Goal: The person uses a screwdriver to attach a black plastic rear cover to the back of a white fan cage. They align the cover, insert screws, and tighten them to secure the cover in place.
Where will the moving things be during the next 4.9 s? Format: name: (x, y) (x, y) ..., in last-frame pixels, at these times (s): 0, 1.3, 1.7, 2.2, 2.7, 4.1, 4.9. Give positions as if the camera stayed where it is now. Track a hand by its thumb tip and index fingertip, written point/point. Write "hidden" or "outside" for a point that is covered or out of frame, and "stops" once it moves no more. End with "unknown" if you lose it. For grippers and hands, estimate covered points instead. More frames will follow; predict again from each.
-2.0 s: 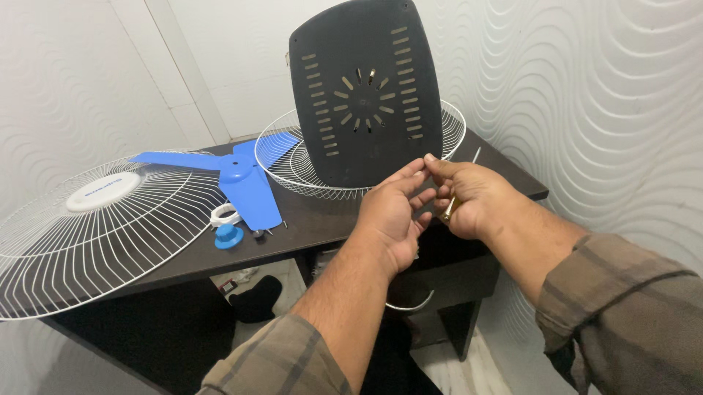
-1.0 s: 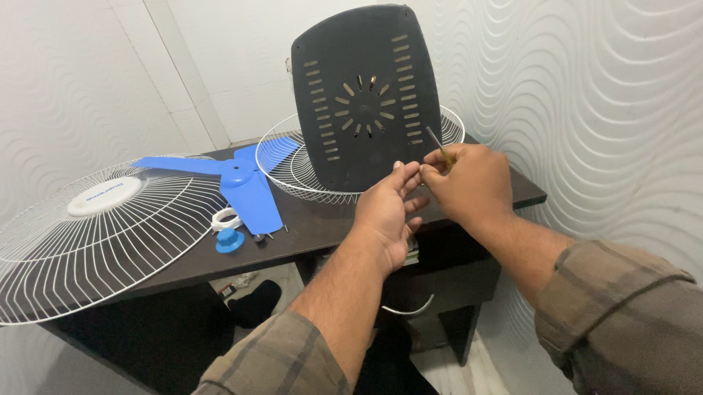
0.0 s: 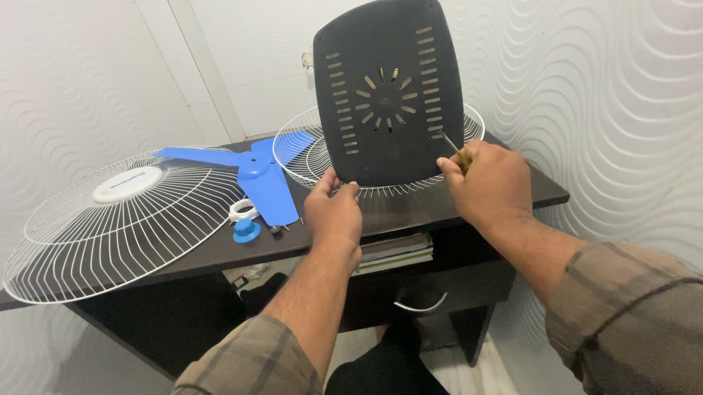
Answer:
yellow-handled screwdriver: (461, 157) (441, 203) (440, 201) (440, 197) (438, 185) (432, 188) (430, 198)
left hand: (355, 184)/(340, 165) (446, 211)/(449, 226) (443, 209)/(443, 224) (438, 197)/(450, 218) (445, 188)/(442, 204) (436, 200)/(425, 206) (423, 193)/(443, 207)
right hand: (440, 162)/(458, 168) (441, 185)/(432, 200) (440, 186)/(428, 199) (441, 177)/(433, 191) (442, 174)/(432, 184) (436, 167)/(435, 177) (444, 170)/(434, 179)

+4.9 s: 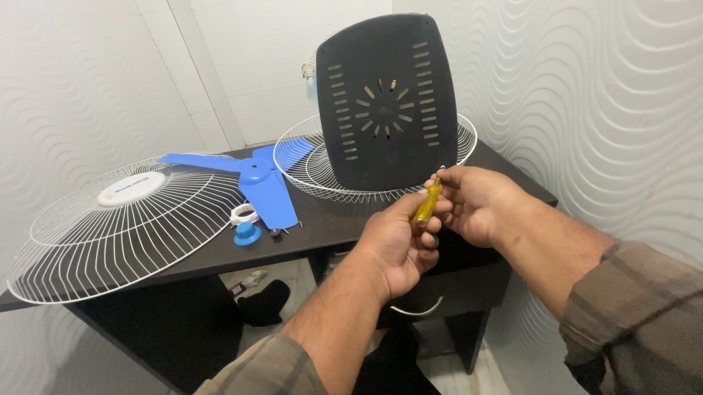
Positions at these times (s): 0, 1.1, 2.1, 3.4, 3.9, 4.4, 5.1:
left hand: (425, 192)/(444, 206) (428, 190)/(446, 201) (432, 188)/(452, 219) (438, 196)/(448, 206) (423, 177)/(439, 205) (439, 195)/(439, 212) (452, 203)/(444, 224)

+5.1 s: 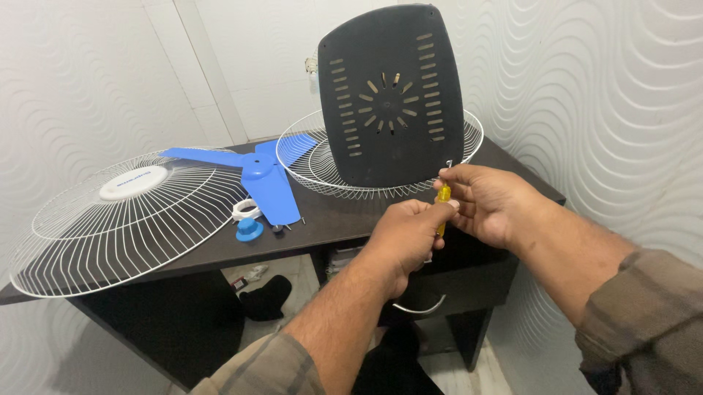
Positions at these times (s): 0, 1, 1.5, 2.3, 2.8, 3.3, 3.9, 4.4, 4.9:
yellow-handled screwdriver: (444, 196) (331, 188) (344, 193) (342, 195) (438, 187) (441, 191) (437, 181) (435, 193) (442, 181)
left hand: (455, 202)/(446, 224) (341, 182)/(339, 176) (356, 195)/(364, 202) (354, 197)/(344, 174) (445, 199)/(448, 219) (449, 203)/(448, 217) (440, 180)/(423, 200) (433, 186)/(443, 202) (442, 181)/(449, 212)
right hand: (445, 171)/(446, 176) (451, 168)/(449, 157) (452, 165)/(457, 162) (452, 185)/(481, 167) (460, 160)/(454, 167) stops

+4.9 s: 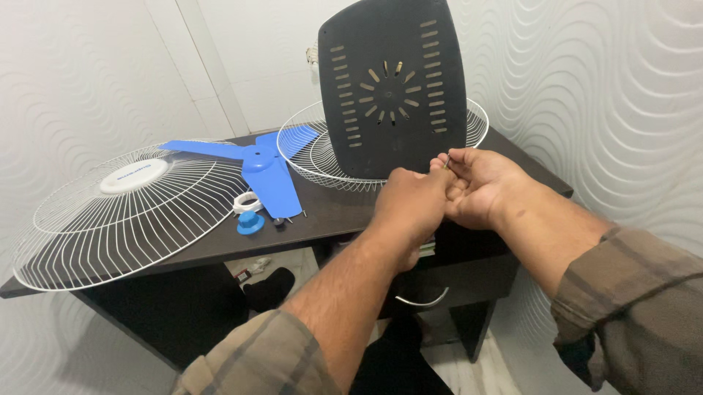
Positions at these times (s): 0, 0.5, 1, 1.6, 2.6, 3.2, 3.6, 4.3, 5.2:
yellow-handled screwdriver: (442, 173) (442, 180) (347, 167) (326, 177) (334, 176) stops
left hand: (441, 174)/(448, 204) (441, 161)/(453, 194) (350, 169)/(372, 182) (347, 178)/(344, 168) (355, 177)/(356, 171) (356, 177)/(355, 170) (356, 178)/(352, 171) (355, 178)/(356, 173) (355, 177)/(347, 168)
right hand: (456, 154)/(449, 158) (450, 154)/(445, 159) (455, 149)/(453, 153) (455, 153)/(465, 162) (454, 156)/(460, 155) (453, 156)/(463, 158) (457, 157)/(460, 153) (457, 157)/(457, 149) (451, 156)/(460, 155)

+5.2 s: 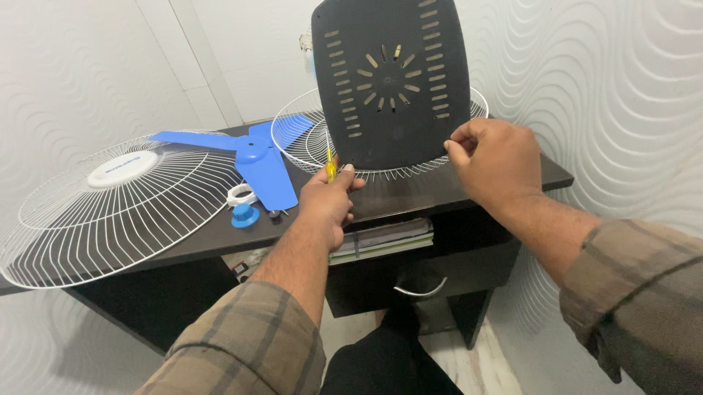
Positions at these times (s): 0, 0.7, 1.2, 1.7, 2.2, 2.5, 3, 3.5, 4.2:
yellow-handled screwdriver: (332, 168) (332, 169) (331, 168) (329, 167) (338, 180) (405, 193) (410, 190) (412, 191) (397, 202)
small silver screw: hidden hidden hidden (476, 148) (448, 153) (430, 157) (431, 157) (434, 158) (407, 171)
left hand: (351, 169)/(343, 159) (352, 168)/(344, 160) (352, 168)/(347, 161) (348, 167)/(343, 158) (341, 185)/(355, 191) (404, 201)/(412, 211) (407, 195)/(417, 202) (408, 195)/(421, 209) (408, 200)/(410, 199)
right hand: (449, 145)/(458, 144) (451, 146)/(453, 139) (453, 146)/(458, 143) (480, 152)/(476, 146) (443, 163)/(440, 168) (436, 153)/(427, 159) (439, 151)/(426, 155) (439, 153)/(426, 161) (411, 162)/(405, 175)

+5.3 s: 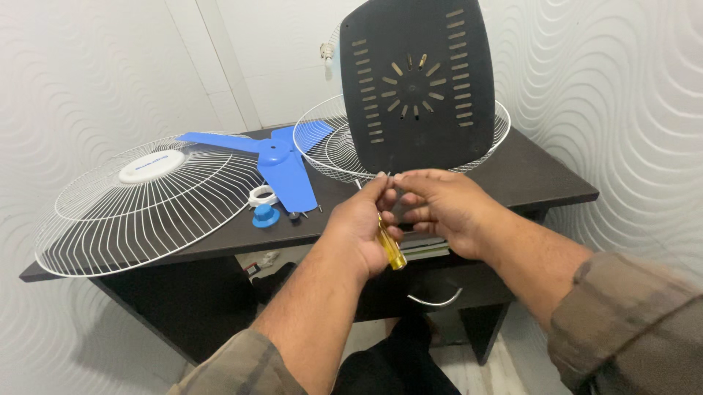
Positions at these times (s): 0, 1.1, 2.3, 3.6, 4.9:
yellow-handled screwdriver: (381, 228) (534, 155) (524, 159) (402, 223) (374, 207)
small silver screw: (390, 176) hidden hidden (371, 166) (371, 166)
left hand: (381, 176)/(389, 186) (374, 174)/(370, 171) (374, 167)/(373, 176) (378, 189)/(387, 195) (372, 181)/(377, 182)
right hand: (402, 174)/(394, 184) (526, 139)/(507, 164) (512, 146)/(491, 169) (402, 233)/(395, 248) (376, 213)/(367, 231)

